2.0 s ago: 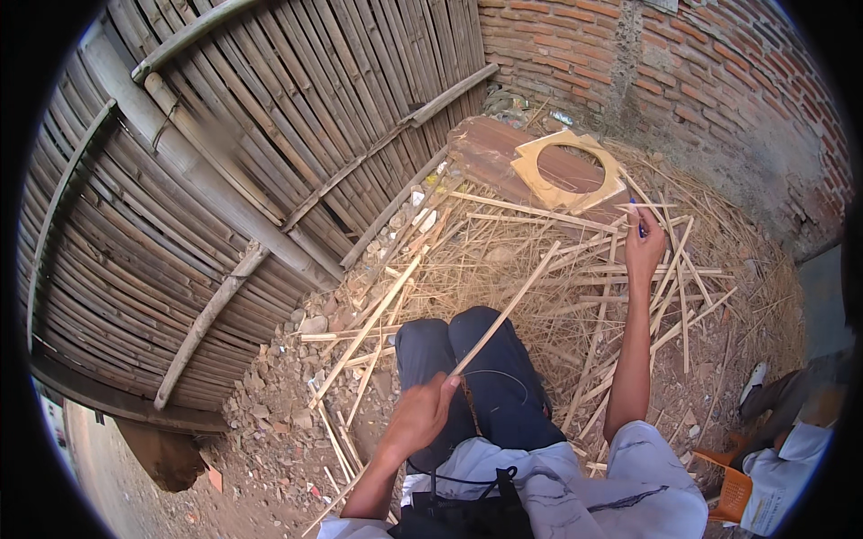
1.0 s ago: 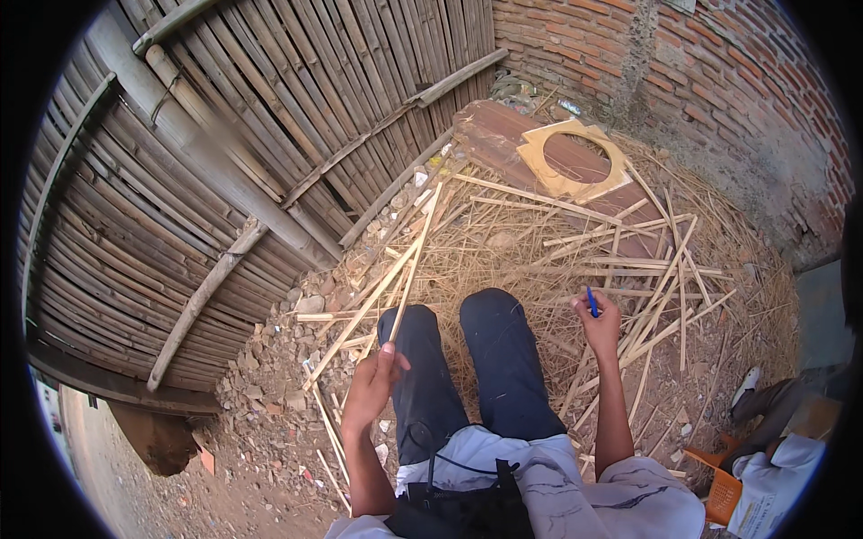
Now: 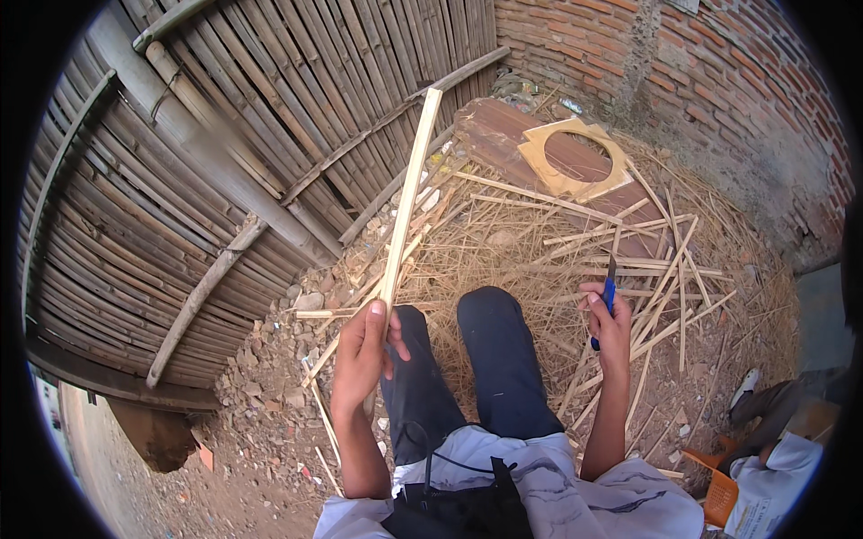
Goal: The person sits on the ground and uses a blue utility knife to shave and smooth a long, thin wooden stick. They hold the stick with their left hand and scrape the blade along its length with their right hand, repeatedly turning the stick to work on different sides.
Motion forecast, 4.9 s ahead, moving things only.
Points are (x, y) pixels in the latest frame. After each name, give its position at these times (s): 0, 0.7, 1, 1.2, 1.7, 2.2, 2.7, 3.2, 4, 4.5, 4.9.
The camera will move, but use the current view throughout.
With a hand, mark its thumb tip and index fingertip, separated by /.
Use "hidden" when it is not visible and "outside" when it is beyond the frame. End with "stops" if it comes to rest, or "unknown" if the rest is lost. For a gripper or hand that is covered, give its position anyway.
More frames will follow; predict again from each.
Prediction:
long thin wooden stick: (388, 290) (406, 308) (475, 333) (489, 334) (480, 344) (487, 332) (485, 336) (468, 358) (496, 318) (494, 315) (477, 333)
blue utility knife: (608, 292) (591, 257) (571, 293) (574, 295) (525, 340) (506, 349) (530, 323) (653, 210) (508, 337) (504, 331) (539, 288)
left hand: (374, 303)/(398, 325) (389, 326)/(413, 348) (455, 341)/(470, 359) (475, 350)/(479, 355) (488, 356)/(481, 348) (496, 358)/(486, 344) (487, 356)/(481, 354) (463, 376)/(458, 374) (486, 344)/(483, 352) (482, 341)/(482, 346) (469, 352)/(470, 345)
right hand: (588, 297)/(577, 292) (579, 250)/(558, 235) (534, 298)/(522, 274) (524, 300)/(519, 282) (511, 351)/(523, 326) (496, 361)/(508, 335) (519, 330)/(534, 308) (644, 216)/(640, 214) (496, 348)/(508, 330) (495, 340)/(507, 323) (530, 295)/(541, 280)

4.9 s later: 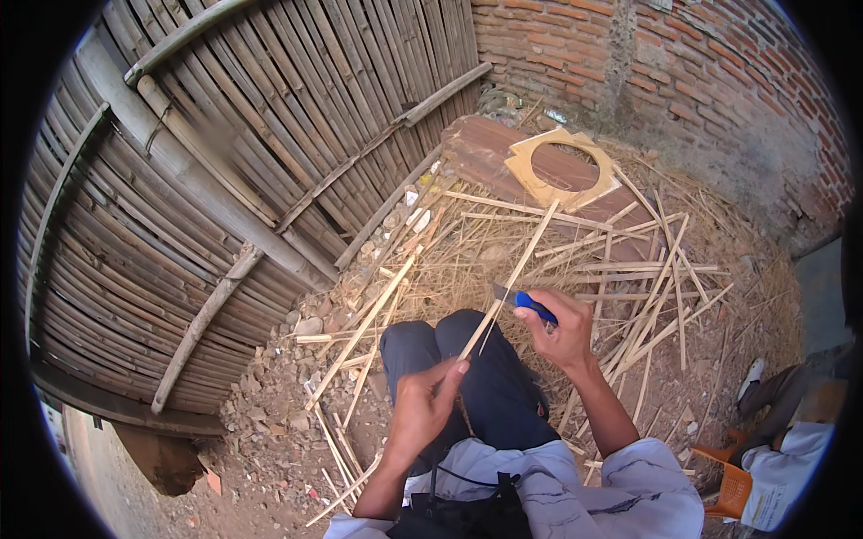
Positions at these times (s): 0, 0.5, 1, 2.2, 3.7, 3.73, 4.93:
long thin wooden stick: (468, 349) (457, 355) (474, 345) (445, 357) (455, 362) (458, 359) (457, 372)
blue utility knife: (526, 302) (630, 223) (504, 339) (597, 257) (543, 298) (530, 310) (584, 240)
left hand: (461, 368)/(462, 361) (451, 373)/(451, 367) (474, 360)/(471, 349) (447, 373)/(443, 366) (457, 379)/(450, 371) (461, 377)/(453, 369) (451, 393)/(445, 386)
right hand: (517, 309)/(527, 294) (618, 220)/(617, 222) (494, 348)/(504, 331) (587, 256)/(590, 252) (534, 300)/(543, 289) (523, 314)/(532, 301) (577, 241)/(582, 236)

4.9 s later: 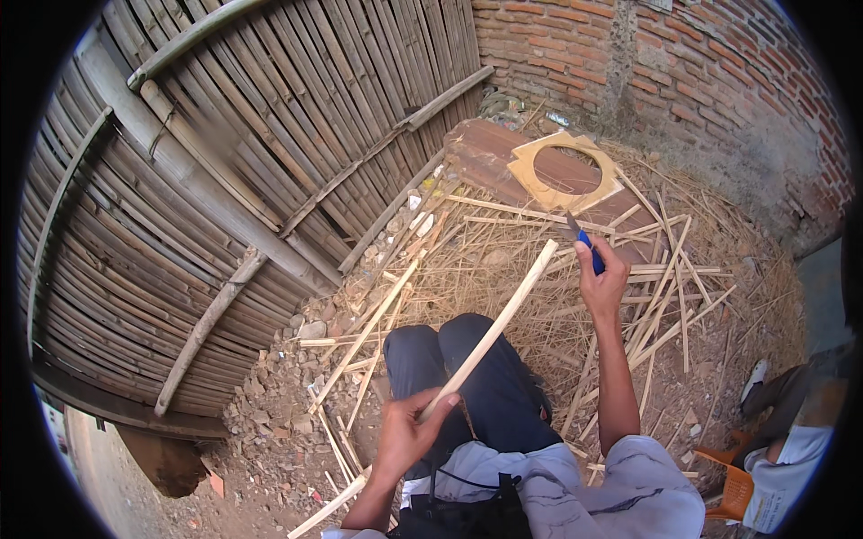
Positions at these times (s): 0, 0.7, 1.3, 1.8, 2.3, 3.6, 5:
long thin wooden stick: (460, 376) (471, 360) (475, 354) (463, 366) (446, 359) (472, 352) (470, 365)
blue utility knife: (587, 244) (499, 351) (516, 328) (560, 263) (589, 265) (520, 323) (544, 294)
left hand: (454, 396)/(448, 389) (475, 370)/(471, 368) (473, 371)/(468, 373) (462, 383)/(457, 384) (450, 376)/(448, 386) (466, 370)/(467, 381) (462, 386)/(461, 400)
right hand: (579, 244)/(585, 240) (488, 362)/(499, 345) (504, 338)/(517, 323) (544, 268)/(554, 258) (583, 264)/(585, 265) (518, 320)/(530, 305) (538, 295)/(550, 282)

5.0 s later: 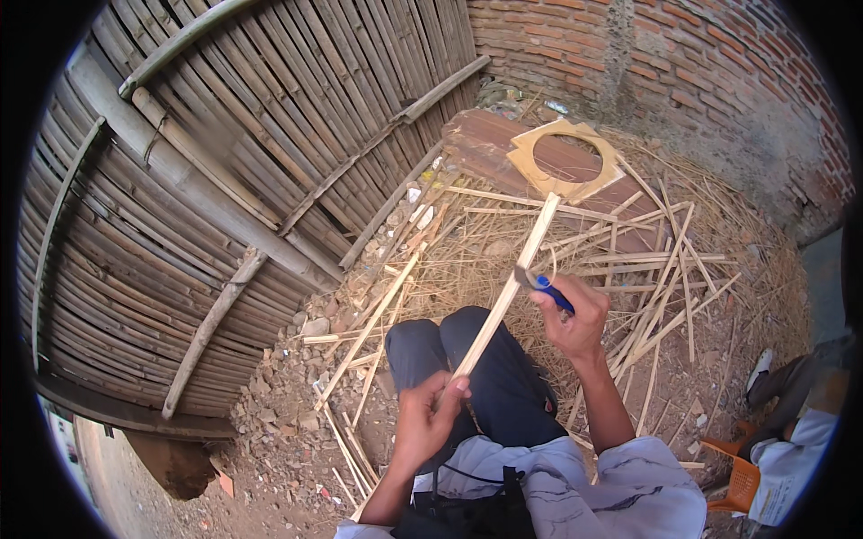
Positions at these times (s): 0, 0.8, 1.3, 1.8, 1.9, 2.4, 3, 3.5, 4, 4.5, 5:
long thin wooden stick: (471, 360) (480, 331) (466, 348) (449, 367) (442, 361) (480, 327) (471, 361) (441, 355) (479, 359) (479, 350) (488, 332)
blue utility knife: (545, 286) (493, 347) (508, 317) (630, 218) (621, 227) (497, 342) (571, 256) (599, 232) (557, 298) (540, 326) (504, 346)
left hand: (462, 382)/(463, 396) (472, 363)/(470, 375) (462, 368)/(460, 380) (439, 390)/(438, 407) (434, 384)/(434, 404) (465, 360)/(467, 380) (459, 380)/(460, 405) (436, 378)/(438, 395) (474, 381)/(473, 384) (480, 365)/(477, 349) (484, 362)/(478, 345)
right hand: (538, 287)/(551, 274) (481, 357)/(494, 339) (494, 325)/(508, 309) (618, 209)/(618, 211) (611, 220)/(612, 221) (486, 353)/(498, 331) (554, 259)/(564, 250) (591, 231)/(590, 234) (519, 311)/(511, 299) (524, 335)/(530, 322) (494, 359)/(505, 337)

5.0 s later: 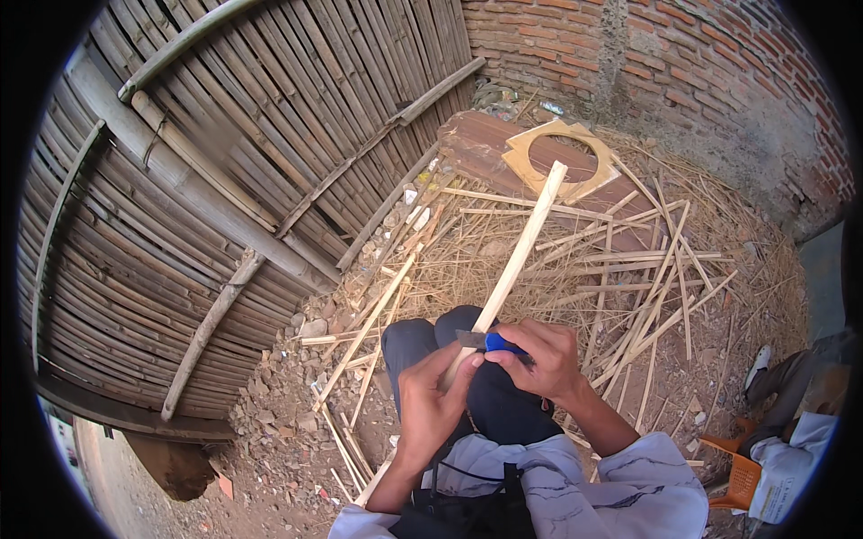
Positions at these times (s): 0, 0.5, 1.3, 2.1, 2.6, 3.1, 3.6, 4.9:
long thin wooden stick: (480, 329) (469, 344) (472, 341) (452, 354) (473, 327) (451, 364) (475, 332) (468, 342)
blue utility knife: (496, 342) (500, 331) (503, 332) (595, 241) (488, 341) (603, 228) (487, 346) (495, 329)
left hand: (476, 359)/(471, 342) (469, 356)/(470, 342) (464, 360)/(476, 353) (446, 373)/(455, 365) (463, 362)/(461, 346) (442, 388)/(440, 376) (463, 366)/(463, 354) (464, 363)/(461, 351)
right hand: (486, 356)/(498, 333) (491, 340)/(505, 319) (493, 343)/(506, 325) (582, 243)/(586, 239) (479, 351)/(490, 333) (584, 233)/(590, 230) (477, 355)/(489, 337) (491, 331)/(503, 315)

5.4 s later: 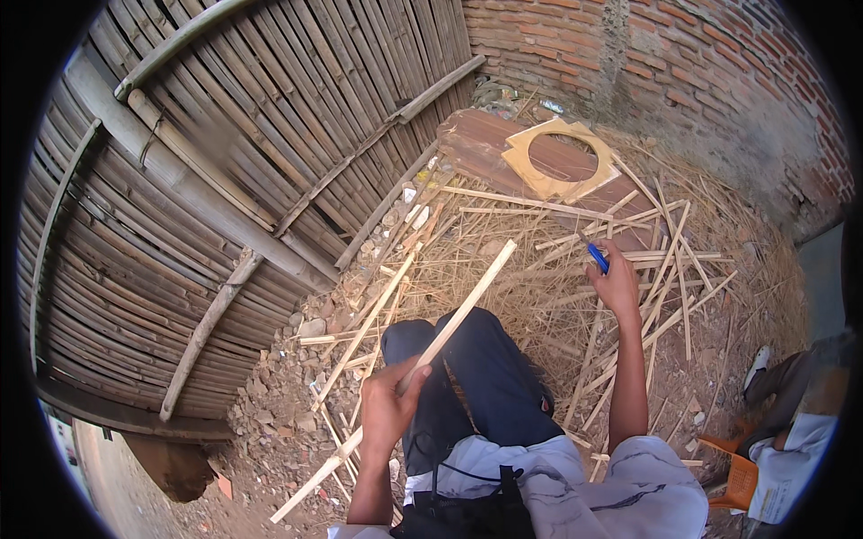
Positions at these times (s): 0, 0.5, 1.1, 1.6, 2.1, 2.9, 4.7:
long thin wooden stick: (429, 356) (460, 354) (483, 359) (491, 342) (472, 356) stops
blue utility knife: (596, 255) (572, 287) (567, 292) (508, 355) (505, 344) (504, 340) (547, 276)
left hand: (428, 370)/(421, 358) (456, 366)/(451, 352) (471, 375)/(480, 359) (482, 374)/(474, 350) (476, 372)/(465, 351) (472, 369)/(459, 348) (461, 375)/(466, 362)
right hand: (590, 260)/(598, 247) (550, 282)/(539, 280) (557, 301)/(543, 285) (495, 369)/(509, 344) (494, 358)/(510, 334) (493, 350)/(505, 331) (532, 288)/(543, 275)

